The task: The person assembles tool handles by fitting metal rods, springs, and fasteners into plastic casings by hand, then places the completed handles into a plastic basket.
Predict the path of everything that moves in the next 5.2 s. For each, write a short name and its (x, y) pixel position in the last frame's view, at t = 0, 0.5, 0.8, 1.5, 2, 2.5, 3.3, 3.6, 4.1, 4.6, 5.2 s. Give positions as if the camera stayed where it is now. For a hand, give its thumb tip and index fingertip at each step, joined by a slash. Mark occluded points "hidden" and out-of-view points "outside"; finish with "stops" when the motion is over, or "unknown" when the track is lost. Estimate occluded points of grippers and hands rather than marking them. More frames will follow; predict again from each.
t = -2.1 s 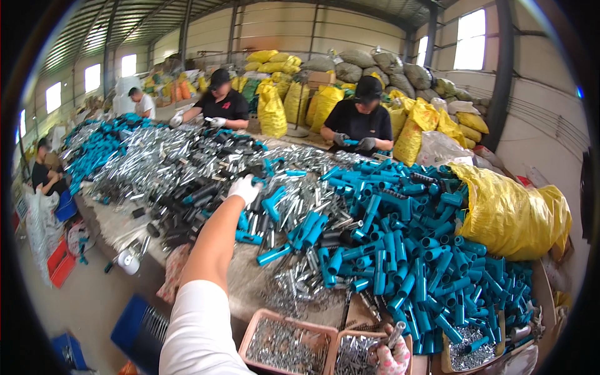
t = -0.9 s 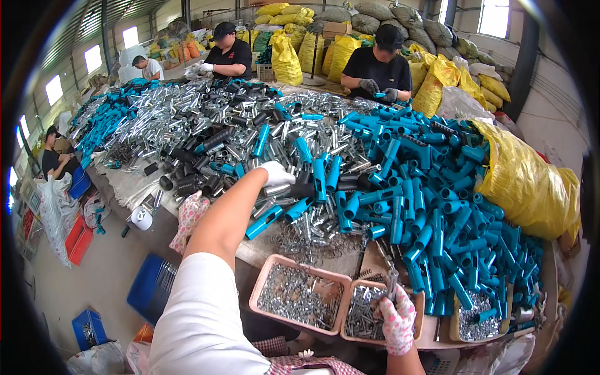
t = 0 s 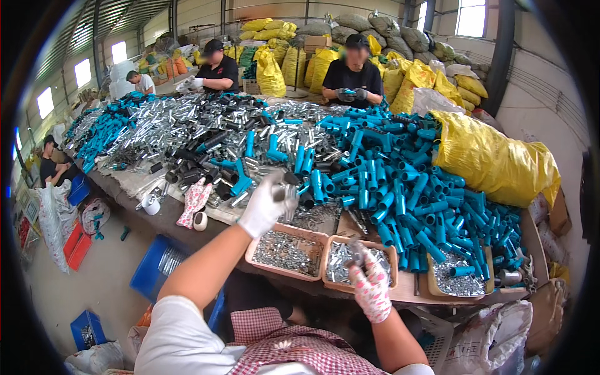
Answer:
steel tube body: (357, 255) (335, 323) (355, 312) (358, 309) (361, 290) (364, 294) (309, 320) (310, 310) (308, 311) (301, 311) (321, 321)
thin metal rod: hidden hidden hidden hidden hidden hidden hidden hidden hidden (190, 270) (289, 302)
short metal sleeve: (285, 194) (321, 253) (345, 292) hidden hidden hidden hidden hidden hidden hidden hidden
left hand: (294, 199)/(283, 170) (335, 315)/(339, 307) (354, 299)/(352, 277) (329, 253)/(313, 258) (307, 232)/(287, 216) (285, 259)/(290, 247) (290, 321)/(288, 297) (186, 266)/(180, 264) (174, 255)/(174, 255) (192, 261)/(193, 259) (289, 299)/(293, 299)
right hand: (353, 269)/(355, 247) (334, 333)/(332, 305) (351, 321)/(347, 316) (344, 326)/(344, 293) (378, 288)/(359, 295) (361, 305)/(363, 289) (308, 333)/(310, 313) (310, 319)/(315, 310) (304, 321)/(309, 311) (300, 320)/(303, 306) (323, 332)/(328, 315)

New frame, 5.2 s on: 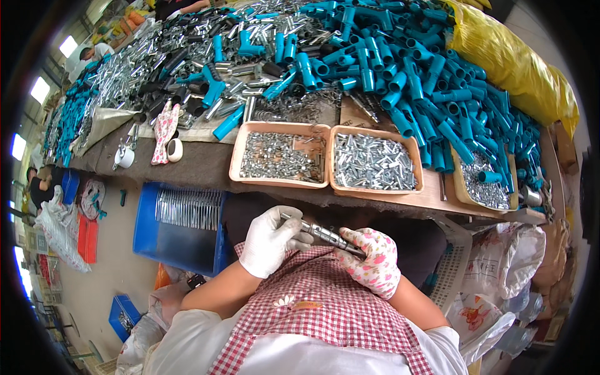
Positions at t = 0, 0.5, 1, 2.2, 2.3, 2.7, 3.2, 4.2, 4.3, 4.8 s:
steel tube body: (337, 241) (343, 243) (340, 237) (356, 238) (360, 245) hidden hidden hidden hidden hidden
teal plastic casing: (229, 123) (229, 123) (229, 123) (301, 217) (311, 230) (334, 249) (353, 228) (358, 231) (356, 236) (356, 238)
thin metal rod: (294, 221) (315, 230) hidden hidden hidden hidden hidden hidden hidden hidden
left hand: (293, 217)/(299, 216) (312, 226)/(320, 228) (278, 191)/(290, 170) (290, 211)/(286, 197) (299, 228)/(302, 219) (330, 226)/(333, 240) (295, 138)/(292, 128) (345, 232)/(345, 224) (344, 239)/(341, 229) (349, 254)/(357, 224)
right hand: (341, 255)/(344, 232) (346, 257)/(348, 233) (341, 254)/(345, 228) (350, 249)/(352, 225) (347, 257)/(347, 234) (333, 271)/(336, 236) (361, 250)/(360, 236) (351, 245)/(360, 220) (350, 251)/(359, 227) (368, 256)/(363, 221)

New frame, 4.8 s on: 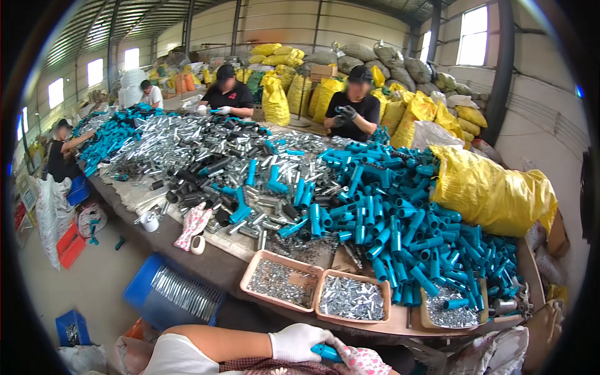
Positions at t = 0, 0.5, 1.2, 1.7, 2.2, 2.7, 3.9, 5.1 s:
teal plastic casing: (326, 352) (392, 270) (384, 273) (386, 274) (386, 275) (387, 273) (329, 319) (335, 333)
left hand: (318, 361)/(329, 341) (320, 299)/(311, 294) (320, 299)/(308, 298) (320, 298)/(307, 298) (319, 299)/(307, 299) (312, 286)/(306, 284) (285, 286)/(284, 281) (295, 297)/(280, 287)
right hand: (335, 365)/(334, 339) (383, 290)/(385, 278) (374, 295)/(381, 281) (375, 296)/(382, 281) (375, 296)/(384, 282) (374, 293)/(385, 279) (340, 343)/(347, 317) (341, 357)/(341, 330)

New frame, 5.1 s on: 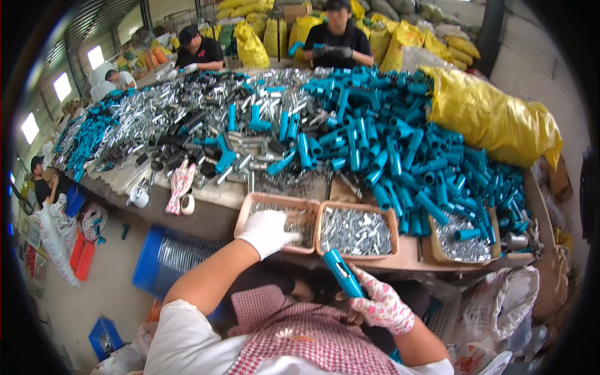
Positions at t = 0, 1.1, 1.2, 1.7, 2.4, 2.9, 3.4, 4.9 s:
steel tube body: hidden (354, 299) (355, 301) (357, 313) hidden hidden (349, 288) (341, 318)
teal plastic casing: (343, 275) (332, 261) (333, 262) (339, 288) (319, 295) (308, 294) (332, 244) (318, 270)
black handle grip: (277, 147) (277, 147) (277, 147) (277, 147) (277, 147) (277, 147) (277, 147) (302, 227)
left hand: (296, 238)/(279, 229) (306, 245)/(310, 240) (315, 254)/(316, 250) (331, 288)/(332, 282) (305, 306)/(316, 287) (296, 301)/(290, 289) (257, 162)/(250, 157) (303, 246)/(307, 223)
right hand: (353, 302)/(350, 271) (350, 274)/(331, 263) (350, 275)/(330, 265) (351, 286)/(326, 279) (326, 308)/(318, 289) (317, 311)/(306, 272) (349, 260)/(334, 252) (344, 290)/(315, 277)

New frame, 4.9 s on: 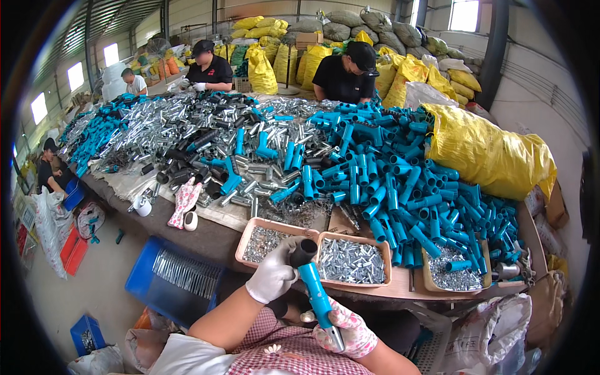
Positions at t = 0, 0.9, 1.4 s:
steel tube body: (336, 338) (333, 339) (318, 334)
teal plastic casing: (316, 292) (310, 297) (315, 307)
black handle grip: (303, 253) (287, 258) (315, 279)
left hand: (304, 270)/(309, 249) (276, 262)/(289, 239) (311, 274)/(321, 262)
right hand: (340, 312)/(312, 300) (334, 314)/(305, 301) (318, 315)/(300, 308)

